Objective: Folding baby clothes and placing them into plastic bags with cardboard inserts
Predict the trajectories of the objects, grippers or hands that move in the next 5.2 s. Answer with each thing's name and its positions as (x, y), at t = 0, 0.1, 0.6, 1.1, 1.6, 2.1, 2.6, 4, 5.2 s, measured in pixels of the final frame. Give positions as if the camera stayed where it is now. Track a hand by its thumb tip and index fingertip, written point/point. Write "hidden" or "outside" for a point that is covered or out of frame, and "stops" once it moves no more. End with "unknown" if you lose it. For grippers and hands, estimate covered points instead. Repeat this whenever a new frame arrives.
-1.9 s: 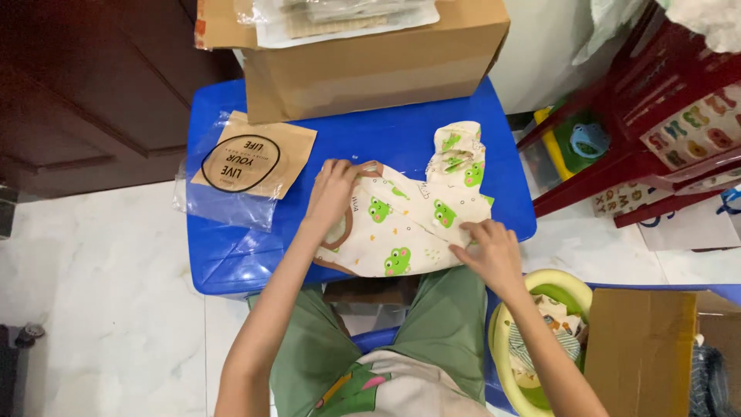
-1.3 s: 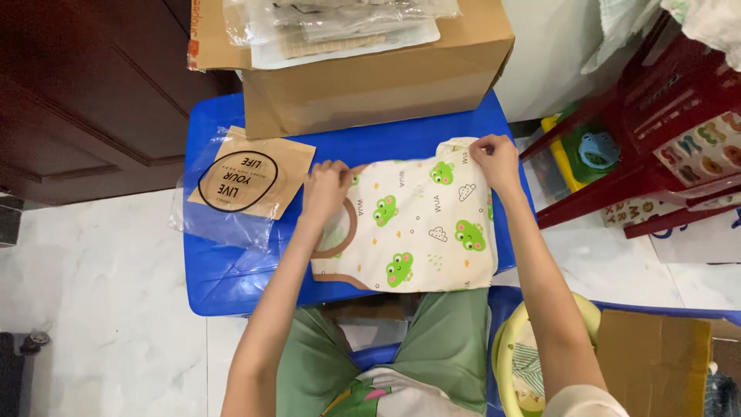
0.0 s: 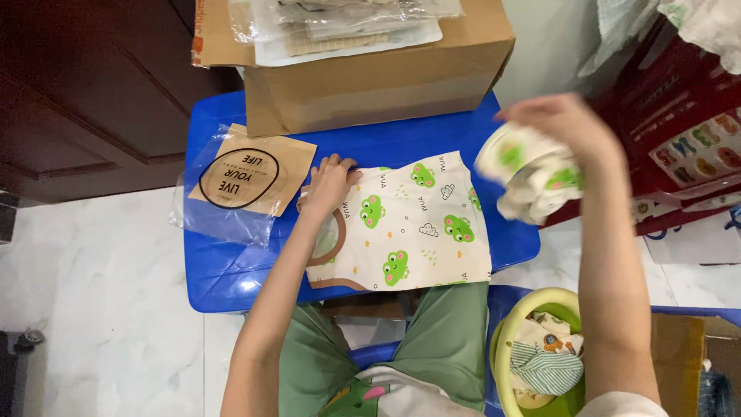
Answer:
frog-print sleeveless baby shirt: (399, 226) (400, 225) (401, 223) (402, 216) (411, 173) (393, 161) (398, 199) (401, 201) (412, 180)
frog-print baby shorts: (530, 171) (508, 190) (493, 190) (492, 188) (533, 151) (515, 245) (518, 259) (516, 269) (371, 262)
left hand: (360, 174)/(356, 166) (363, 177)/(362, 166) (369, 178)/(359, 165) (365, 170)/(356, 161) (360, 134)/(344, 125) (351, 216)/(361, 213) (355, 263)/(361, 258) (382, 272)/(384, 265) (397, 319)/(380, 263)
right hand: (509, 113)/(500, 119) (473, 151)/(466, 142) (470, 155)/(471, 149) (465, 155)/(467, 149) (521, 106)/(509, 97) (494, 224)/(480, 215) (506, 251)/(492, 247) (490, 230)/(495, 231) (360, 204)/(354, 205)

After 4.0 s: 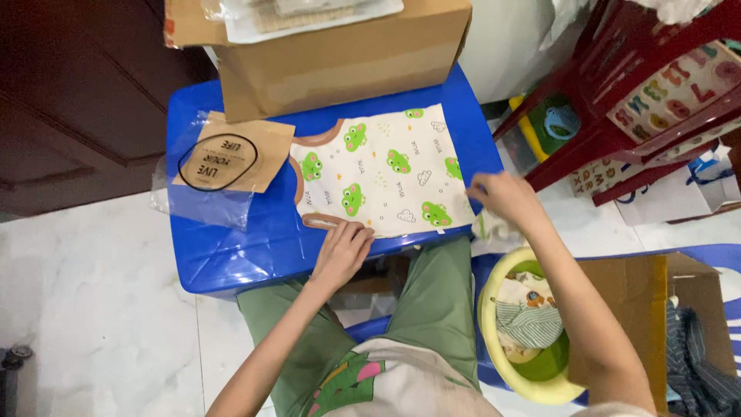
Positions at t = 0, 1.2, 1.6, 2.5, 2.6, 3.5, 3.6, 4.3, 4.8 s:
frog-print sleeveless baby shirt: (382, 174) (353, 167) stops
frog-print baby shorts: (496, 227) (346, 232) (275, 244) (296, 218) (293, 200) (345, 199) (347, 196) (342, 197) (336, 198)
left hand: (370, 241)/(371, 234) (386, 276)/(366, 228) (269, 253)/(270, 225) (233, 199)/(236, 188) (233, 175)/(237, 166) (296, 198)/(297, 183) (296, 194)/(297, 171) (347, 225)/(340, 203) (353, 248)/(354, 225)
right hand: (468, 193)/(473, 194) (342, 172)/(337, 174) (308, 223)/(304, 209) (373, 132)/(370, 139) (388, 101)/(383, 106) (380, 174)/(380, 167) (381, 172)/(384, 162) (378, 196)/(393, 192) (368, 195)/(388, 168)

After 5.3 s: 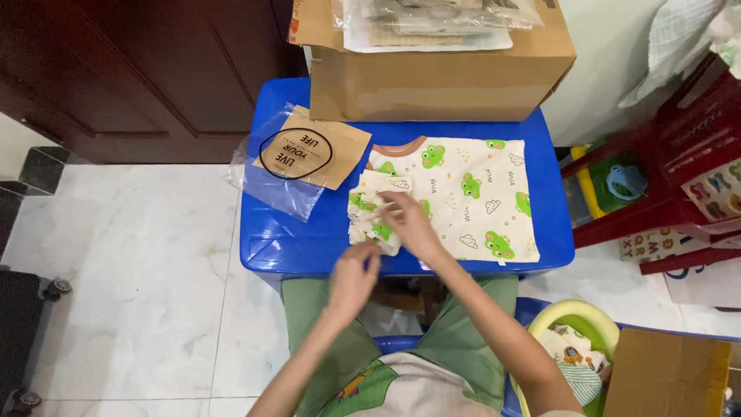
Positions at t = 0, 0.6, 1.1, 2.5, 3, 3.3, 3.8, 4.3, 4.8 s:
frog-print baby shorts: (377, 211) (375, 227) (375, 227) (384, 215) (387, 207) (529, 186) (589, 201) (576, 206) (465, 175)
brown cardboard insert sheet: (313, 148) (315, 150) (398, 176) (309, 175) (279, 191) (379, 182) (412, 193) (428, 195) (414, 195)
clear plastic bag with round logo: (288, 160) (285, 160) (300, 165) (322, 161) stops
left hand: (376, 256)/(382, 251) (313, 198)/(318, 174) (329, 196)/(337, 180) (268, 188)/(278, 190) (238, 215)/(254, 203) (364, 210)/(359, 194) (418, 217)/(421, 192) (421, 233)/(437, 203) (447, 240)/(430, 218)
right hand: (380, 213)/(377, 194) (339, 184)/(337, 197) (442, 193)/(437, 193) (409, 202)/(411, 214) (398, 190)/(393, 179) (561, 168)/(530, 155) (618, 196)/(592, 175) (600, 199)/(579, 178) (471, 168)/(465, 164)

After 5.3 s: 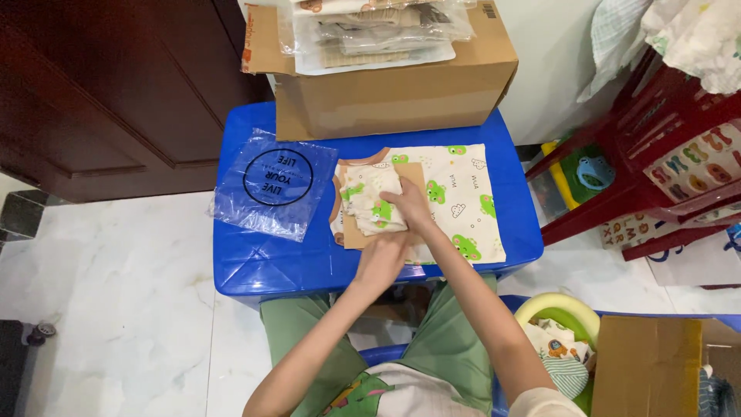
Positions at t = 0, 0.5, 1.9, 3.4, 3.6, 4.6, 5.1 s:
frog-print sleeveless baby shirt: (434, 202) (434, 202) (449, 206) (443, 208) (443, 207) (430, 202) (385, 193)
left hand: (406, 246)/(407, 243) (399, 225)/(391, 201) (391, 180)/(394, 177) (392, 236)/(389, 229) (402, 243)/(405, 235) (410, 239)/(409, 222) (391, 232)/(382, 202)
right hand: (376, 195)/(385, 183) (450, 191)/(449, 182) (476, 173)/(474, 169) (479, 222)/(482, 221) (481, 220)/(487, 215) (439, 199)/(449, 187) (387, 211)/(381, 209)

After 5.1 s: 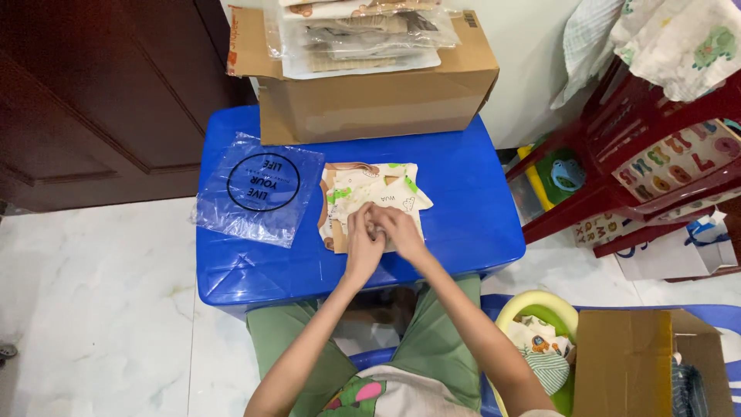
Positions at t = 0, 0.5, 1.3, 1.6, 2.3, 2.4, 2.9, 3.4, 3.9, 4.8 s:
frog-print sleeveless baby shirt: (376, 195) (379, 200) (369, 203) (370, 205) (390, 214) (399, 217) (408, 229) (399, 225) (388, 222) (388, 222)
brown cardboard insert sheet: (339, 236) (339, 236) (339, 236) (339, 236) (342, 218) (348, 211) (380, 183) (406, 181) stops
clear plastic bag with round logo: (259, 189) (259, 189) (259, 189) (259, 189) (259, 189) (259, 189) (259, 189) (259, 189) (275, 191) (210, 282)
left hand: (380, 234)/(371, 204) (383, 229)/(381, 211) (375, 236)/(377, 227) (371, 235)/(376, 228) (402, 288)/(406, 251) (400, 285)/(403, 252) (362, 233)/(375, 216) (364, 201)/(371, 181) (224, 226)/(208, 205) (238, 290)/(224, 265)
right hand: (376, 213)/(370, 211) (409, 168)/(411, 163) (386, 168)/(381, 158) (384, 172)/(390, 161) (430, 202)/(437, 200) (443, 211)/(448, 212) (432, 270)/(430, 277) (370, 281)/(359, 288) (348, 298)/(339, 300) (282, 240)/(280, 241)

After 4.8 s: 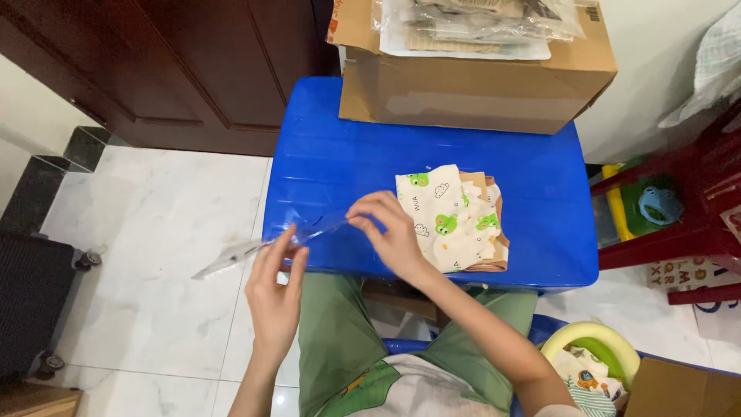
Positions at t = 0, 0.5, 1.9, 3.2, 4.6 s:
clear plastic bag with round logo: (278, 241) (293, 256) (323, 221) (396, 192) (388, 196)
left hand: (303, 254)/(295, 228) (337, 209)/(326, 217) (349, 194)/(341, 167) (401, 205)/(394, 178) (397, 247)/(396, 245)
right hand: (351, 216)/(349, 216) (357, 220)/(350, 213) (383, 268)/(385, 270) (413, 228)/(413, 215) (434, 263)/(427, 253)

